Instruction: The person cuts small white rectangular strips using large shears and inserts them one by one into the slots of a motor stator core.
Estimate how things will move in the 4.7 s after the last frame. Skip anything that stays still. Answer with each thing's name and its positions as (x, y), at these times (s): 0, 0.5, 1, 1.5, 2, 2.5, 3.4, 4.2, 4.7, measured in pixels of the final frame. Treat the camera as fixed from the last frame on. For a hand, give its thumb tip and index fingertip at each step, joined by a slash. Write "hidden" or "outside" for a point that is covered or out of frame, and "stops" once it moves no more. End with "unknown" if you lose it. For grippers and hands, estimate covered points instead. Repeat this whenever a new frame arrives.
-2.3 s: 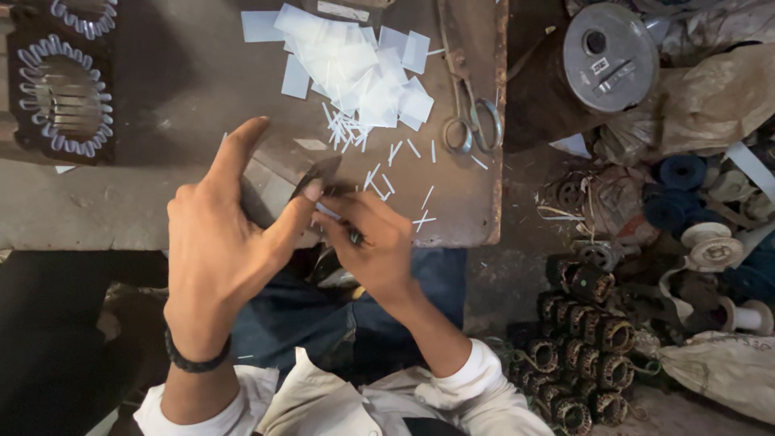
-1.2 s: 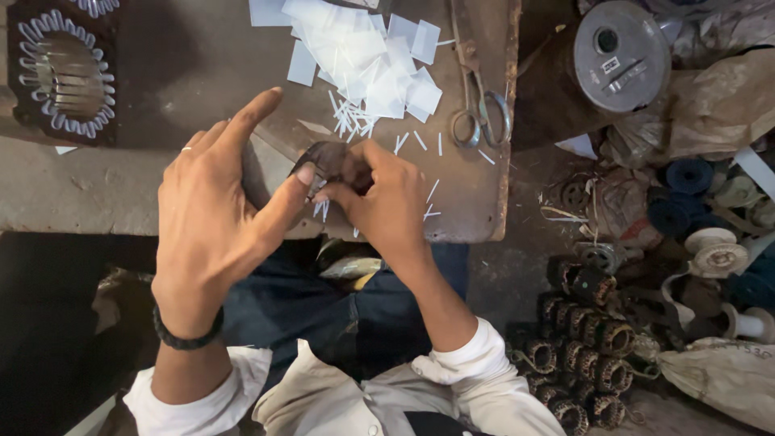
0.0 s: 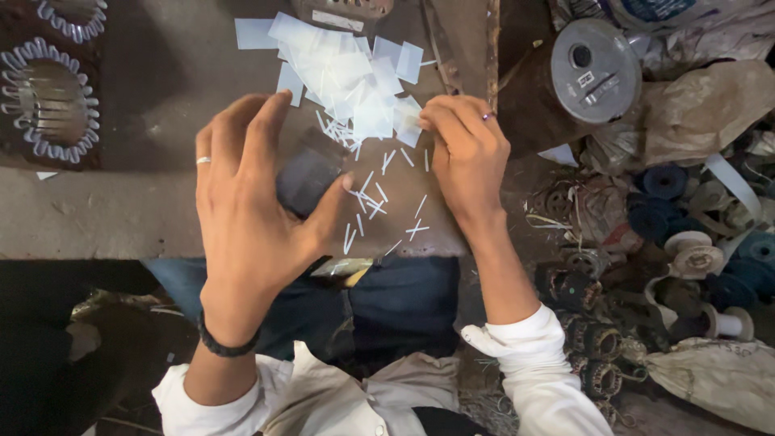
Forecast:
dark metal stator core: (308, 184) (293, 195) (293, 195) (293, 195) (299, 182) (311, 155) (313, 147) (286, 189) (286, 189)
small white insulation strip: (409, 117) (409, 220) (391, 264) (360, 286) (353, 194) (342, 173) (338, 177) hidden hidden
left hand: (349, 176)/(283, 100) (384, 276)/(364, 243) (375, 275)/(370, 261) (355, 287)/(356, 291) (294, 224)/(250, 153) (319, 173)/(287, 134) (313, 155)/(291, 120) (164, 343)/(136, 290) (242, 375)/(251, 390)
right hand: (430, 121)/(428, 114) (427, 209)/(422, 197) (408, 250)/(409, 253) (381, 282)/(365, 270) (364, 201)/(370, 191) (353, 180)/(357, 166) (347, 177)/(366, 163) (358, 268)/(360, 259) (335, 273)/(339, 262)

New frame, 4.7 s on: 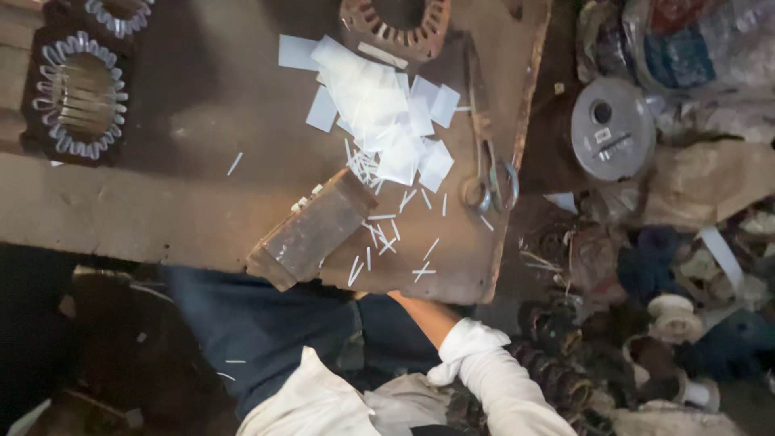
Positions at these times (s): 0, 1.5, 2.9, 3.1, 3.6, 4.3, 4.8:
small white insulation strip: (435, 166) (435, 166) (397, 283) (395, 286) (391, 302) (390, 306) (389, 292)
left hand: (213, 371)/(220, 387) (172, 312)/(175, 302) (382, 290)/(375, 280) (379, 295)/(373, 283) (369, 297)/(375, 291) (373, 302)/(373, 299) (365, 292)/(369, 301)
right hand: (325, 280)/(330, 268) (426, 209)/(428, 186) (409, 272)/(414, 264) (411, 271)/(416, 270) (411, 283)/(409, 287) (393, 305)/(393, 284) (397, 285)/(400, 271)

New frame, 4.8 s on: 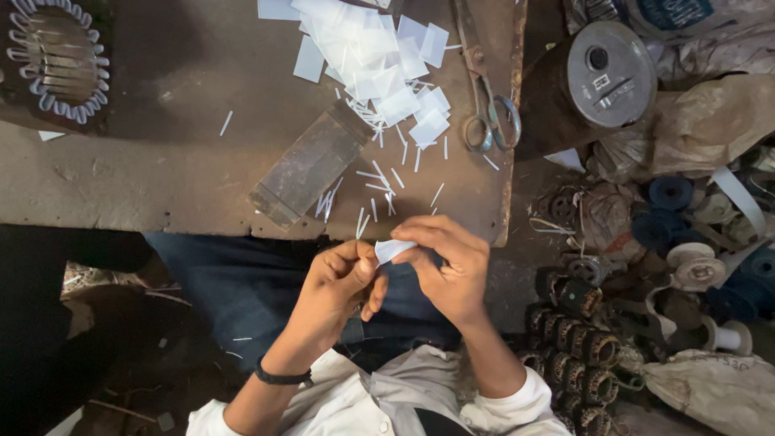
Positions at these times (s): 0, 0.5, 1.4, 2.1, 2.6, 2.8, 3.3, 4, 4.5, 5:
dark metal stator core: (311, 163) (311, 163) (311, 163) (310, 143) (321, 130) (324, 127) (327, 127) (323, 126) (312, 131) (316, 149)
small white insulation strip: (392, 249) (379, 263) (372, 284) (352, 193) (343, 165) (341, 163) (340, 163) (348, 174) (336, 158) hidden
left hand: (369, 258)/(375, 268) (370, 266)/(367, 255) (355, 291)/(361, 284) (270, 156)/(257, 105) (280, 139)/(283, 114) (287, 143)/(286, 116) (288, 141)/(288, 117) (280, 137)/(284, 114) (259, 139)/(272, 119) (278, 167)/(282, 137)
right hand: (400, 246)/(402, 231) (387, 262)/(383, 241) (382, 290)/(377, 268) (362, 201)/(369, 189) (354, 172)/(360, 159) (352, 170)/(358, 160) (344, 172)/(352, 161) (355, 184)/(369, 149) (342, 158)/(372, 132) (413, 148)/(419, 113)

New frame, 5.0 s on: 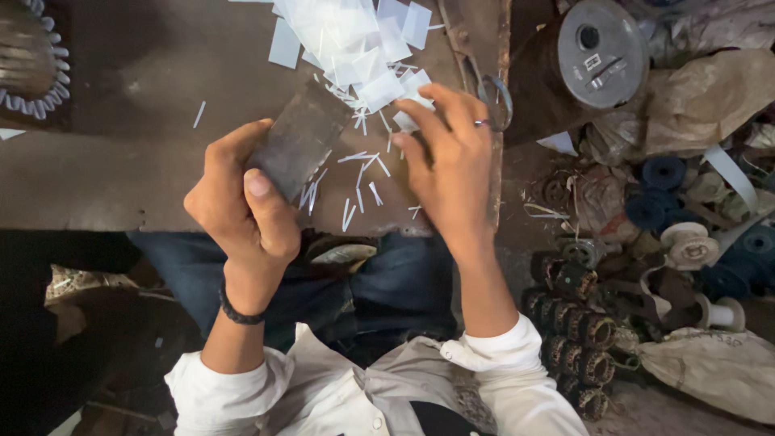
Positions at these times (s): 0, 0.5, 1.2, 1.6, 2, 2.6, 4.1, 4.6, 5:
dark metal stator core: (299, 143) (292, 156) (292, 156) (292, 156) (292, 156) (291, 157) (314, 136) (314, 130) (310, 138)
small white insulation strip: (408, 119) (372, 182) (383, 258) (384, 260) (366, 276) (371, 224) (344, 179) (339, 174) hidden
left hand: (257, 162)/(261, 131) (257, 282)/(219, 244) (377, 270)/(371, 258) (369, 266)/(367, 255) (353, 280)/(357, 278) (261, 227)/(234, 162) (317, 154)/(288, 128) (319, 153)/(288, 125) (309, 164)/(285, 128)
right hand: (400, 140)/(404, 104) (355, 239)/(371, 197) (395, 248)/(409, 240) (409, 246)/(405, 249) (386, 273)/(372, 260) (382, 225)/(387, 213) (340, 184)/(349, 163) (352, 173)/(369, 158) (383, 155)/(402, 133)

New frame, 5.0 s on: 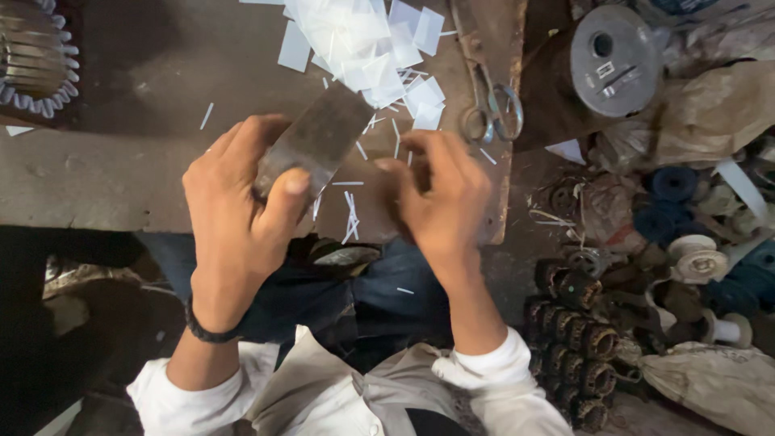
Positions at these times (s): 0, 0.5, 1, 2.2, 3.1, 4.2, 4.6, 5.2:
dark metal stator core: (315, 143) (276, 191) (277, 206) (277, 206) (273, 198) (320, 169) (315, 158) (310, 159)
small white insulation strip: (427, 119) (421, 149) (401, 263) (377, 284) (364, 245) (340, 203) (331, 186) (319, 183)
left hand: (314, 170)/(291, 132) (215, 206)/(248, 200) (277, 318)/(264, 318) (362, 289)/(365, 287) (222, 261)/(232, 199) (332, 121)/(295, 169) (316, 85)/(274, 150) (309, 90)/(272, 151)
right hand: (388, 160)/(408, 140) (392, 218)/(415, 174) (421, 254)/(426, 254) (398, 266)/(406, 241) (381, 240)/(389, 231) (346, 185)/(350, 172) (340, 190)/(346, 173) (333, 174)/(370, 147)

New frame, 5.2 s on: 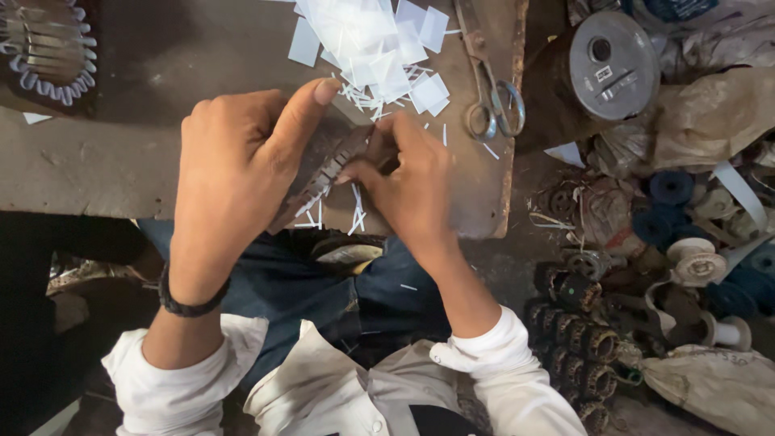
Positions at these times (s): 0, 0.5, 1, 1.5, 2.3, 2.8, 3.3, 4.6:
dark metal stator core: (321, 151) (334, 145) (351, 123) (338, 139) (338, 139) (358, 126) (357, 134) (344, 133)
small white insulation strip: (427, 92) (430, 94) (398, 192) (393, 255) (369, 278) (377, 197) hidden hidden
left hand: (324, 82)/(286, 142) (354, 91)/(308, 144) (385, 53)/(328, 67) (388, 265)/(376, 245) (362, 275)/(363, 276) (426, 111)/(393, 93) (419, 132)/(392, 118) (397, 103)/(389, 91)
right hand: (342, 167)/(379, 141) (425, 138)/(441, 99) (378, 245)/(396, 206) (414, 244)/(424, 242) (391, 272)/(379, 262) (391, 201)/(396, 192) (379, 174)/(384, 160) (357, 157)/(394, 132)

